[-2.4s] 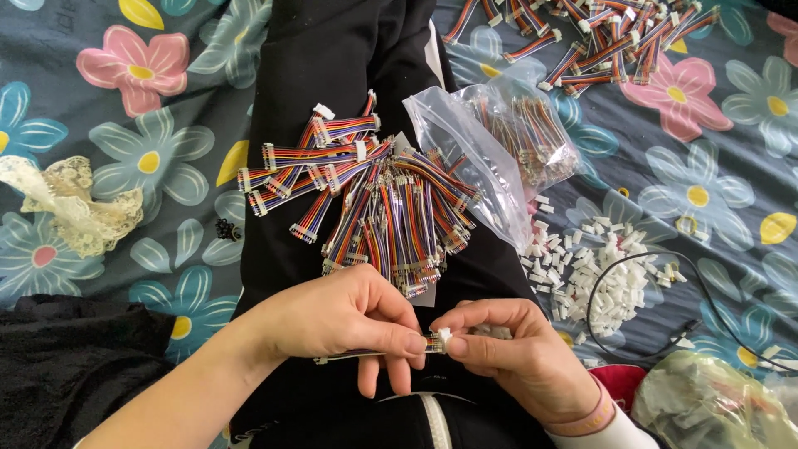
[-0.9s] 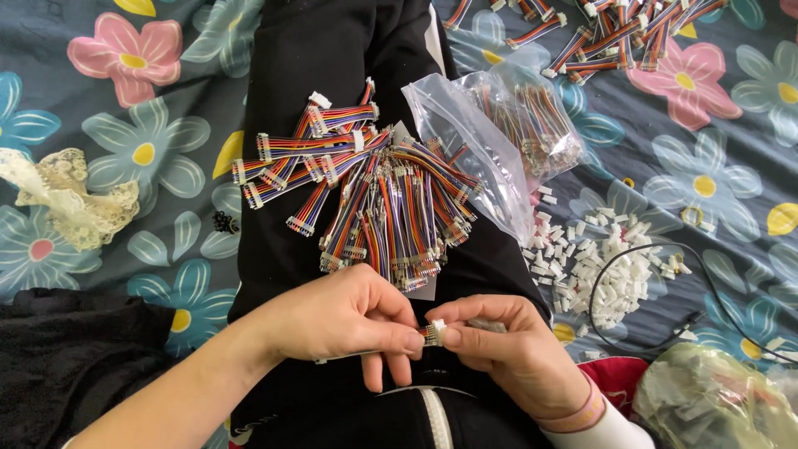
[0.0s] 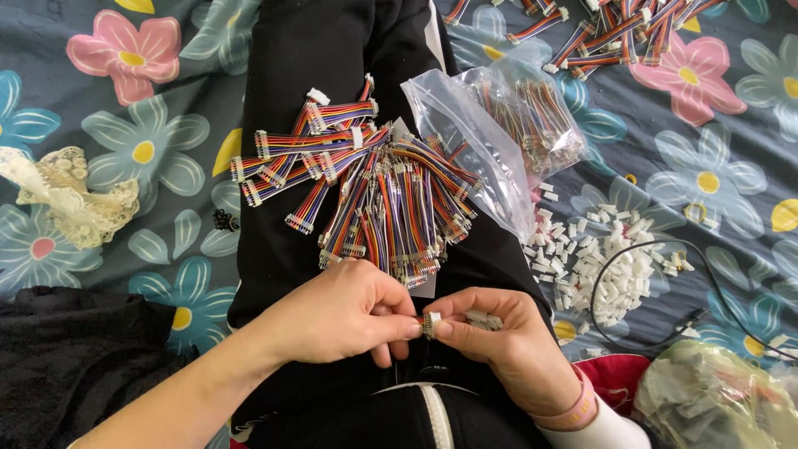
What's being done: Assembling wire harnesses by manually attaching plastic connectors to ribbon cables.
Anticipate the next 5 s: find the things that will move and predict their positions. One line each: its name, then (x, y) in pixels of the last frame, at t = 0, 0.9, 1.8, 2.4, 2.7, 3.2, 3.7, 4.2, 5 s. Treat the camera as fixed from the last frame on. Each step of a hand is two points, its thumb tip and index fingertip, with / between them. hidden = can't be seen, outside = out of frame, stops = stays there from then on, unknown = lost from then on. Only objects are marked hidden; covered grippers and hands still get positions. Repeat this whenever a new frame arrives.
rainbow ribbon cable: (397, 331) (409, 312) (412, 313) (345, 196) (312, 138) stops
rainbow ribbon cable: hidden hidden (440, 167) (435, 163) (465, 186) (481, 203) (425, 234) (415, 292) (436, 279)
small white plastic connector: (433, 324) (435, 304) (431, 309) (383, 182) (361, 122) stops
handful of white connectors: (484, 321) (484, 315) (477, 318) (502, 195) (553, 235) (518, 268) (485, 300) hidden hidden
left hand: (418, 331)/(410, 347) (425, 316)/(406, 348) (423, 317)/(401, 349) (349, 132)/(350, 115) (441, 199)/(442, 166) (450, 230)/(461, 220) (449, 265)/(473, 256) (434, 267)/(462, 262) (447, 286)/(450, 298)
right hand: (433, 326)/(429, 322) (433, 313)/(430, 305) (434, 316)/(424, 306) (469, 186)/(472, 185) (505, 215)/(500, 223) (463, 276)/(442, 248) (438, 290)/(454, 318) (475, 290)/(452, 285) (474, 251)/(445, 263)

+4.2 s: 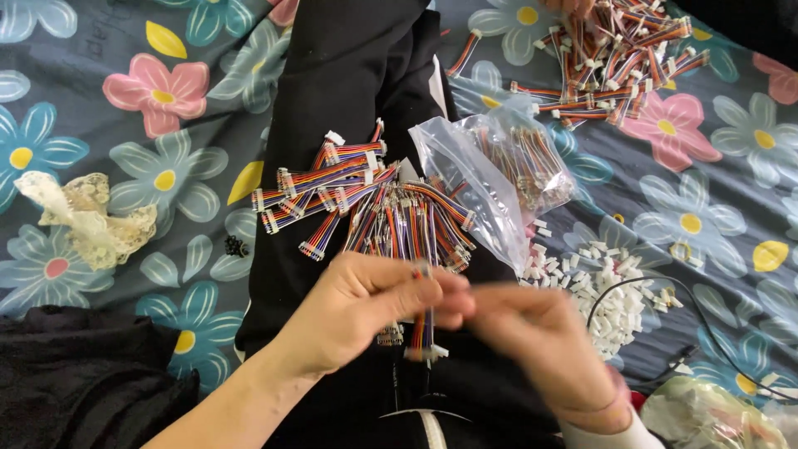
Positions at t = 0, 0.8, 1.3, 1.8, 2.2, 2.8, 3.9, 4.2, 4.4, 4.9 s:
rainbow ribbon cable: (421, 312) (439, 302) (439, 327) (436, 340) (435, 342) (404, 348) (422, 319) (423, 316) (420, 317) (419, 307)
small white plastic connector: hidden hidden (459, 304) (451, 338) (452, 332) (452, 337) (441, 314) (442, 313) (438, 317) (439, 306)
handful of white connectors: hidden hidden (498, 318) (499, 322) (500, 326) (502, 332) (488, 325) (489, 328) (486, 330) (489, 315)
left hand: (439, 290)/(463, 287) (449, 309)/(451, 320) (438, 335)/(451, 345) (441, 353)/(447, 365) (440, 356)/(438, 373) (438, 354)/(426, 371) (435, 335)/(420, 353) (430, 323)/(407, 354) (421, 320)/(384, 336) (433, 311)/(410, 337)
right hand: (474, 314)/(453, 310) (473, 278)/(447, 288) (459, 316)/(447, 288) (449, 333)/(437, 330) (456, 339)/(447, 332) (458, 342)/(444, 336) (439, 321)/(435, 313) (438, 321)/(436, 311) (435, 325)/(433, 316) (440, 312)/(434, 300)

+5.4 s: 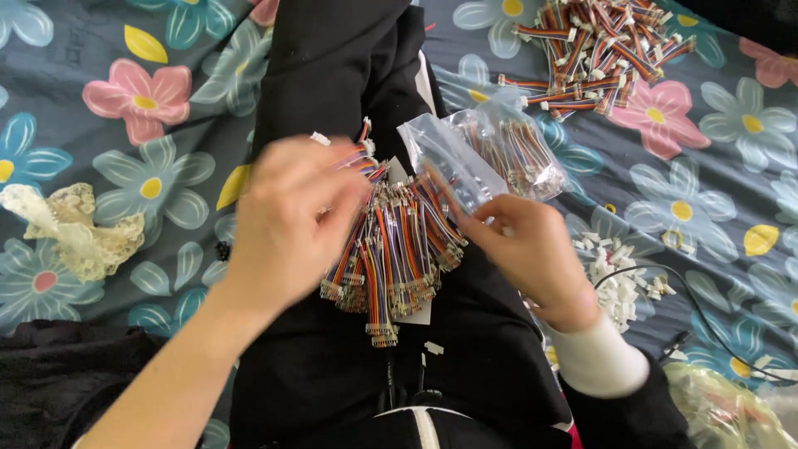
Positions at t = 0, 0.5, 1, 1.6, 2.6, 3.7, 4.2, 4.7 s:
rainbow ribbon cable: (443, 193) (419, 259) (431, 328) (428, 347) (426, 334) (412, 289) (411, 308) (383, 324)
small white plastic connector: hidden hidden hidden hidden (460, 322) (429, 264) (442, 296) (444, 301)
handful of white connectors: (483, 314) (486, 319) (508, 298) hidden (479, 330) hidden (497, 288) (493, 292)
left hand: (363, 183)/(360, 185) (428, 248)/(454, 254) (459, 326)/(465, 345) (457, 340)/(472, 348) (436, 341)/(441, 358) (433, 290)/(435, 310) (433, 326)/(429, 347) (427, 322)/(420, 346)
right hand: (460, 219)/(472, 231) (432, 310)/(440, 335) (453, 291)/(452, 311) (453, 285)/(427, 300) (444, 339)/(417, 295) (446, 256)/(437, 267) (447, 298)/(435, 298) (454, 307)/(439, 301)

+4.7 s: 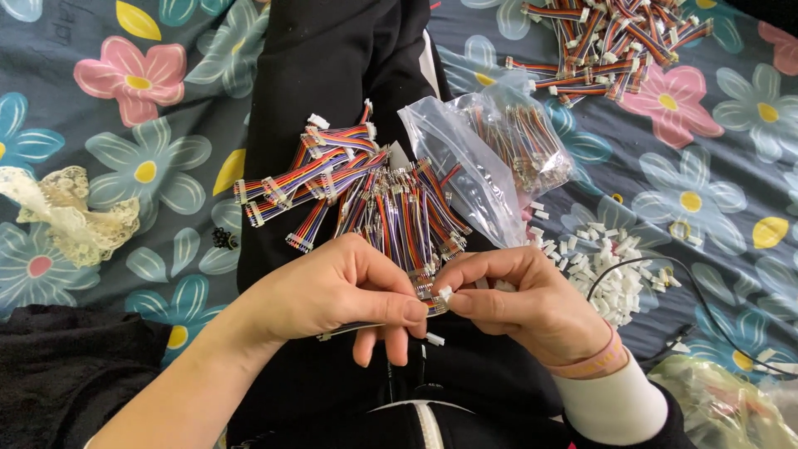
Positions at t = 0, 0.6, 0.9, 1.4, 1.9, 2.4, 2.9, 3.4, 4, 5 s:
rainbow ribbon cable: (380, 319) (383, 320) (390, 315) (389, 313) (380, 317) (394, 315) (392, 319) (391, 318) (384, 322) (408, 306)
small white plastic connector: (445, 294) (447, 295) (445, 298) (442, 293) (441, 297) (435, 307) (433, 309) (429, 308) (424, 312) (427, 303)
handful of white connectors: (496, 286) (497, 285) (495, 286) (490, 286) (491, 293) (486, 298) (484, 304) (483, 304) (477, 306) (475, 313)
left hand: (427, 317)/(419, 341) (428, 314)/(422, 340) (426, 318)/(419, 338) (426, 318)/(416, 336) (425, 314)/(416, 335) (419, 322)/(407, 343) (418, 330)/(403, 345) (415, 330)/(402, 346) (409, 328)/(399, 345) (412, 310)/(393, 345)
right hand: (455, 300)/(439, 294) (456, 301)/(442, 296) (454, 302)/(440, 297) (449, 299)/(437, 292) (451, 303)/(440, 297) (445, 307)/(431, 297) (443, 310)/(427, 303) (435, 309)/(423, 303) (428, 314)/(420, 308) (426, 307)/(421, 301)

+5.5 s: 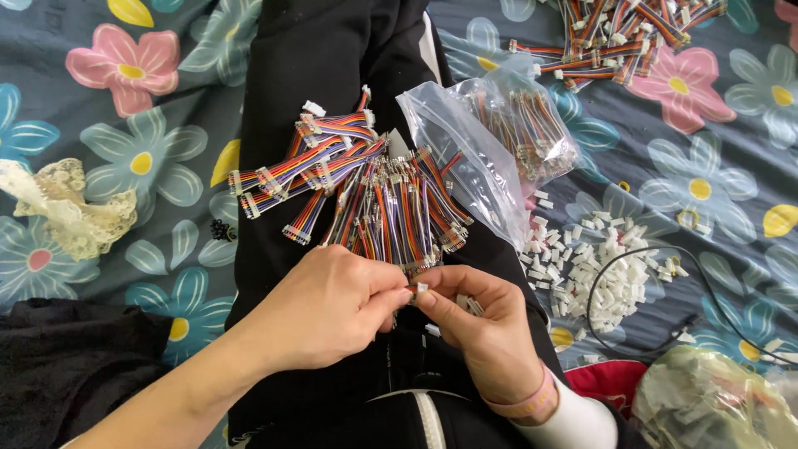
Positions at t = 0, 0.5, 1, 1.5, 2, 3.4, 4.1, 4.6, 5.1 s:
rainbow ribbon cable: (404, 293) (340, 120) (344, 87) stops
rainbow ribbon cable: (443, 187) (443, 192) (481, 245) (455, 237) (421, 257) (423, 297) (423, 315) (422, 305) (421, 319)
small white plastic connector: hidden hidden hidden hidden hidden (457, 288) (458, 290) (459, 292) (451, 314)
handful of white connectors: (470, 304) (474, 310) (479, 317) (485, 325) hidden (500, 331) (492, 348) (493, 333) (484, 352)
left hand: (405, 292)/(378, 325) (340, 150)/(347, 126) (431, 222)/(445, 207) (450, 277)/(465, 276) (434, 251)/(462, 261) (432, 308)/(422, 339) (435, 326)/(417, 356) (430, 313)/(416, 345) (428, 324)/(441, 332)
right hand: (420, 293)/(418, 290) (465, 224)/(464, 220) (535, 259)/(521, 260) (457, 282)/(476, 331) (434, 308)/(407, 319) (460, 297)/(443, 269) (455, 308)/(435, 300) (467, 285)/(429, 273) (445, 314)/(436, 296)

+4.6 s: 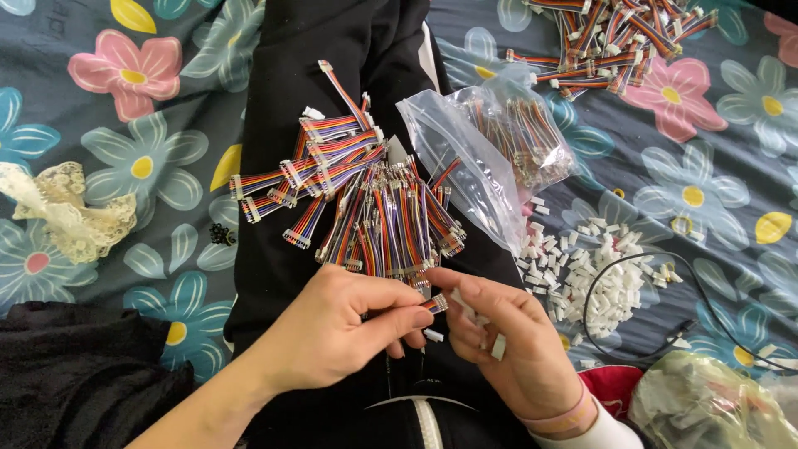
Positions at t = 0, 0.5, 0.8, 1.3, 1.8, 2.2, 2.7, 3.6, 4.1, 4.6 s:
rainbow ribbon cable: (421, 308) (421, 321) (422, 327) (413, 338) (403, 337) (406, 332) (412, 328) (412, 310) (346, 196) (343, 152)
small white plastic connector: (458, 296) (448, 318) (457, 323) (447, 325) (448, 325) (442, 322) (440, 323) (436, 306) (403, 216) (373, 135)
handful of white connectors: (491, 337) (482, 355) (489, 356) (500, 357) (493, 338) (489, 324) (488, 321) (482, 320) hidden hidden
left hand: (429, 316)/(415, 348) (427, 327)/(440, 335) (427, 336)/(434, 345) (427, 344)/(425, 360) (426, 341)/(421, 358) (426, 333)/(418, 349) (424, 335)/(401, 355) (420, 314)/(387, 344) (382, 226)/(390, 225) (410, 262)/(402, 272)
right hand: (465, 289)/(427, 277) (443, 318)/(435, 299) (445, 341)/(423, 301) (450, 334)/(432, 323) (451, 337)/(432, 322) (446, 331)/(427, 314) (440, 328)/(431, 323) (428, 315)/(424, 304) (461, 259)/(460, 249) (439, 273)/(441, 283)

